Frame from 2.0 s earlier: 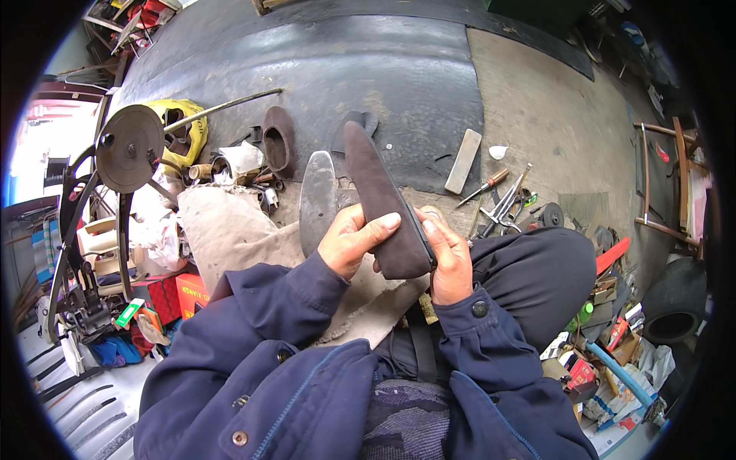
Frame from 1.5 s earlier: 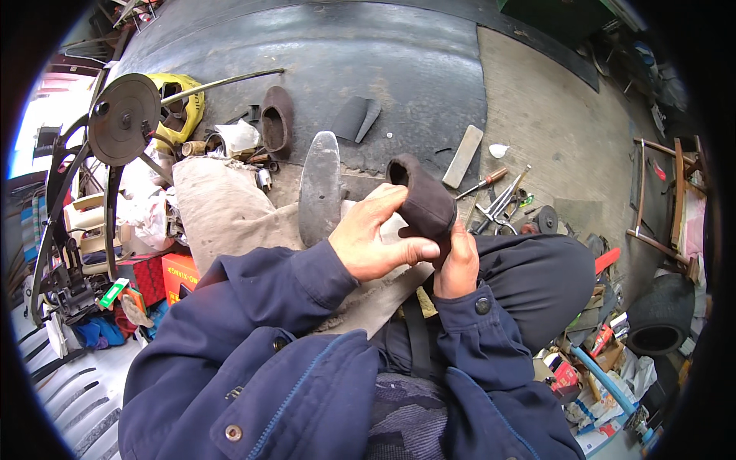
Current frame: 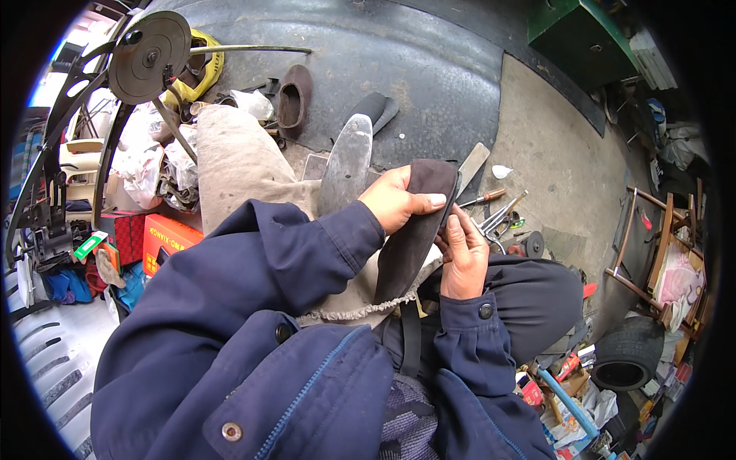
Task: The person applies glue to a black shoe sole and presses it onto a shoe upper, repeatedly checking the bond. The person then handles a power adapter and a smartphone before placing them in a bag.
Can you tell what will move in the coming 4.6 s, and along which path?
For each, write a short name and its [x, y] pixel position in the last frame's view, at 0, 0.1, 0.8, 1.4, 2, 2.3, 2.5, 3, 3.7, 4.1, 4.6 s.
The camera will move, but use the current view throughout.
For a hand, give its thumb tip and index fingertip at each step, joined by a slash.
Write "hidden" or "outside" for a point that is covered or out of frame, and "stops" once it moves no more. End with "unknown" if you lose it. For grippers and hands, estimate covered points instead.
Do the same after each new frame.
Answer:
dark brown suede shoe: [414, 230] [415, 229] [420, 223] [423, 223] [423, 240] [424, 240] [423, 241] [426, 236] [432, 248] [436, 241] [461, 225]
left hand: [442, 201]/[447, 181] [441, 194]/[447, 178] [434, 175]/[443, 177] [444, 180]/[451, 180] [446, 196]/[453, 206] [447, 199]/[452, 208] [446, 202]/[452, 209] [442, 199]/[449, 207] [457, 203]/[461, 217] [465, 205]/[462, 212] [469, 238]/[451, 233]
right hand: [454, 219]/[448, 201] [453, 218]/[449, 201] [441, 217]/[451, 206] [457, 215]/[458, 203] [466, 213]/[466, 216] [464, 213]/[466, 217] [464, 220]/[466, 221] [465, 212]/[471, 207] [469, 215]/[473, 200] [480, 211]/[479, 198] [494, 212]/[479, 202]

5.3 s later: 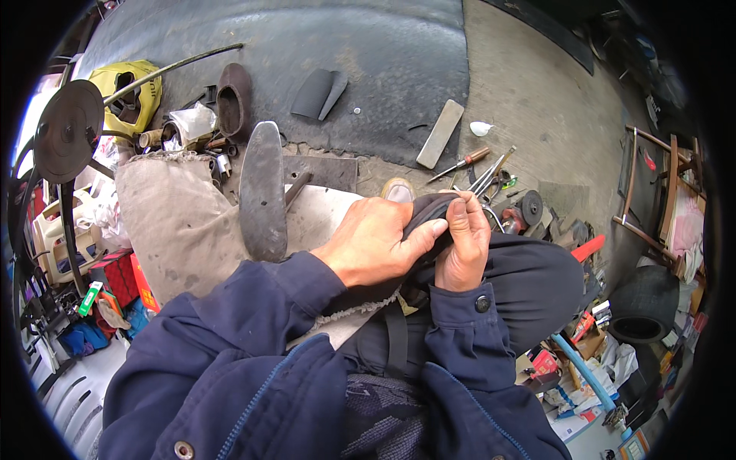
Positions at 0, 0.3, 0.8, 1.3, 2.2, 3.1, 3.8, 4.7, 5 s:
dark brown suede shoe: [425, 221] [428, 209] [441, 233] [363, 247] [397, 267] [397, 258] [393, 232] [392, 244] [400, 236]
left hand: [438, 230]/[401, 237] [431, 227]/[415, 212] [440, 277]/[450, 246] [364, 225]/[385, 191] [410, 289]/[429, 248] [411, 247]/[428, 238] [404, 255]/[409, 220] [398, 274]/[413, 232] [407, 265]/[423, 237]
right hand: [460, 200]/[448, 198] [468, 193]/[444, 182] [519, 186]/[463, 176] [419, 152]/[370, 180] [488, 170]/[401, 187] [477, 182]/[413, 190] [459, 185]/[408, 187] [454, 200]/[403, 199] [467, 191]/[412, 183]

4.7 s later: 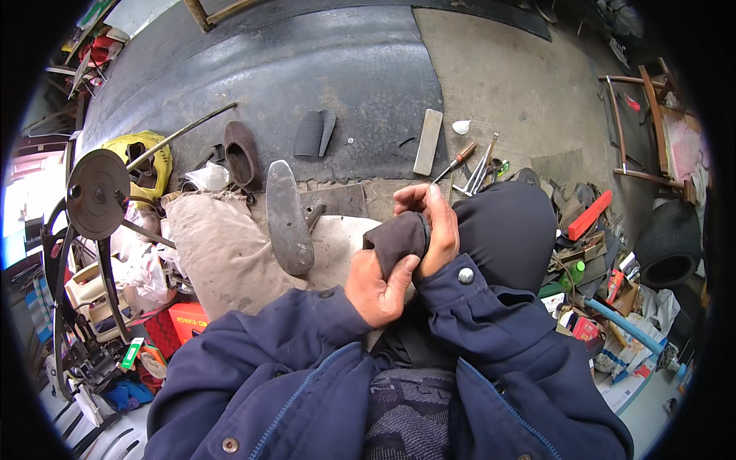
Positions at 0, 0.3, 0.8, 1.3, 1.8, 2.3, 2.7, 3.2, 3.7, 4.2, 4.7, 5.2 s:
dark brown suede shoe: [398, 238] [401, 229] [392, 242] [395, 240] [392, 230] [390, 223] [381, 203] [383, 211] [384, 193] [395, 180] [396, 174] [387, 181]
left hand: [408, 261]/[411, 223] [413, 251]/[420, 224] [398, 231]/[408, 229] [404, 246]/[411, 234] [414, 252]/[416, 239] [416, 254]/[416, 241] [405, 268]/[413, 250] [397, 279]/[414, 266] [412, 249]/[413, 231] [410, 258]/[415, 236] [405, 261]/[412, 241] [399, 277]/[413, 259]
right hand: [438, 189]/[400, 201] [444, 177]/[402, 185] [413, 179]/[387, 197] [418, 180]/[394, 196] [433, 192]/[407, 200] [437, 192]/[410, 199] [426, 184]/[394, 191] [402, 203]/[395, 202] [423, 187]/[405, 184] [412, 199]/[395, 204] [422, 189]/[400, 205] [425, 190]/[396, 206]

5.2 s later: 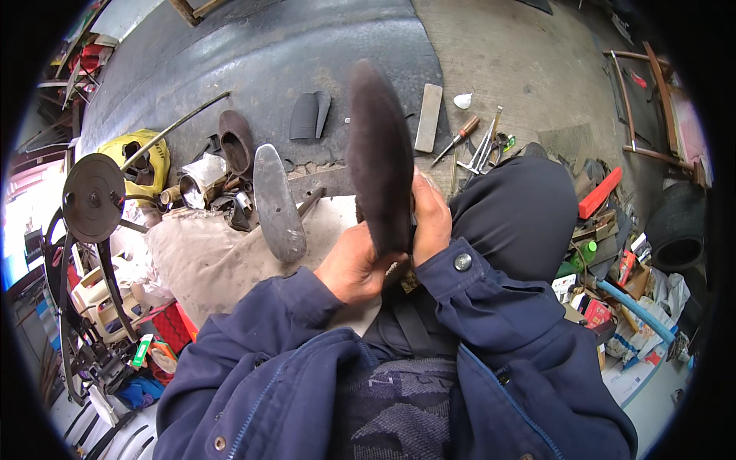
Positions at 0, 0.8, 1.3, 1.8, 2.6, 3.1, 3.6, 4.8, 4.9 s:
dark brown suede shoe: [381, 159] [436, 163] [430, 155] [430, 143] [413, 149] [417, 153] [419, 153] [402, 159] [403, 158]
left hand: [399, 261]/[413, 242] [412, 266]/[420, 248] [413, 253]/[430, 238] [419, 247]/[433, 225] [419, 240]/[427, 209] [419, 248]/[429, 220] [422, 250]/[430, 222] [417, 223]/[421, 197] [418, 223]/[422, 197]
right hand: [422, 167]/[392, 186] [408, 211]/[412, 187] [426, 191]/[411, 182] [432, 174]/[415, 167] [421, 184]/[415, 172] [417, 196]/[416, 185] [421, 194]/[411, 190] [429, 165]/[400, 171] [429, 166]/[401, 172]

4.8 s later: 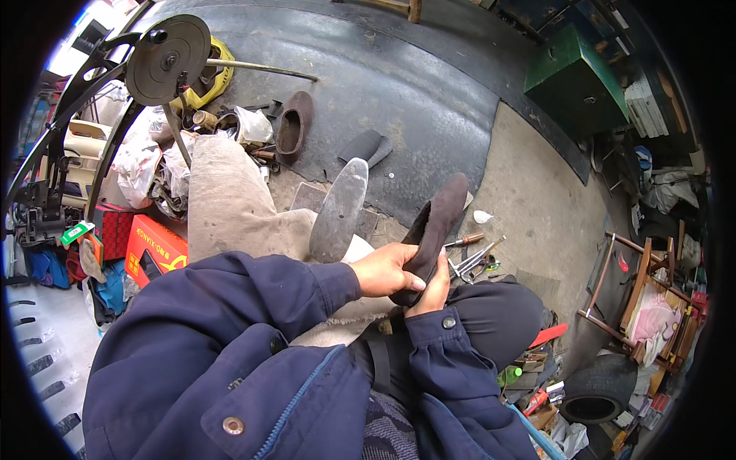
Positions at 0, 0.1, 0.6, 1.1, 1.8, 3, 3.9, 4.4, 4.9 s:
dark brown suede shoe: [432, 236] [434, 235] [436, 234] [441, 230] [427, 244] [427, 207] [434, 220] [431, 224] [432, 226]
left hand: [422, 287]/[433, 270] [423, 287]/[433, 271] [418, 288]/[432, 269] [427, 282]/[433, 268] [405, 309]/[420, 287] [392, 255]/[412, 220] [411, 272]/[420, 233] [414, 278]/[417, 239] [413, 277]/[419, 245]
right hand: [444, 251]/[421, 242] [444, 251]/[420, 243] [452, 250]/[421, 239] [456, 251]/[424, 239] [469, 250]/[427, 251] [443, 264]/[438, 237] [427, 276]/[436, 258] [423, 280]/[433, 272] [429, 278]/[437, 268]

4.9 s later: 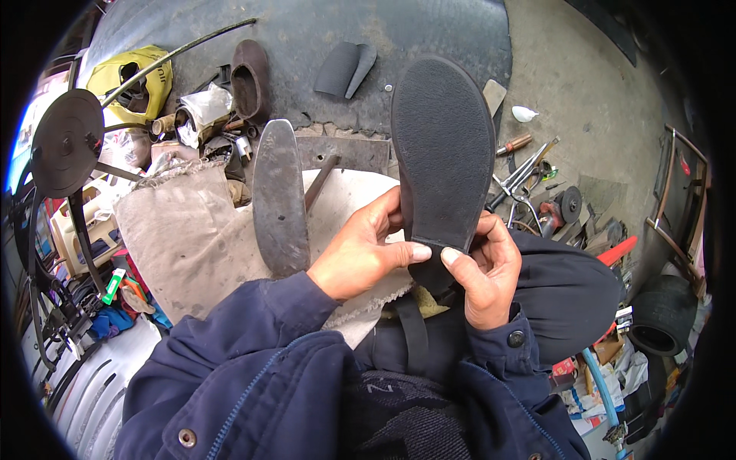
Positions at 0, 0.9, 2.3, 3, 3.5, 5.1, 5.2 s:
dark brown suede shoe: [443, 170] [452, 179] [283, 72] stops
beige canvas cloth: [213, 242] [213, 242] [213, 242] [213, 242] [213, 242] [189, 340] [181, 341]
left hand: [427, 255]/[433, 196] [448, 290]/[437, 253] [289, 106]/[291, 79] [271, 94]/[276, 74] [217, 123]/[214, 102] [253, 403]/[224, 398] [237, 404]/[210, 398]
right hand: [452, 250]/[462, 232] [474, 213]/[445, 214] [436, 214]/[420, 204] [423, 225]/[410, 214] [381, 244]/[378, 228] [411, 262]/[394, 244] [414, 246]/[404, 233]

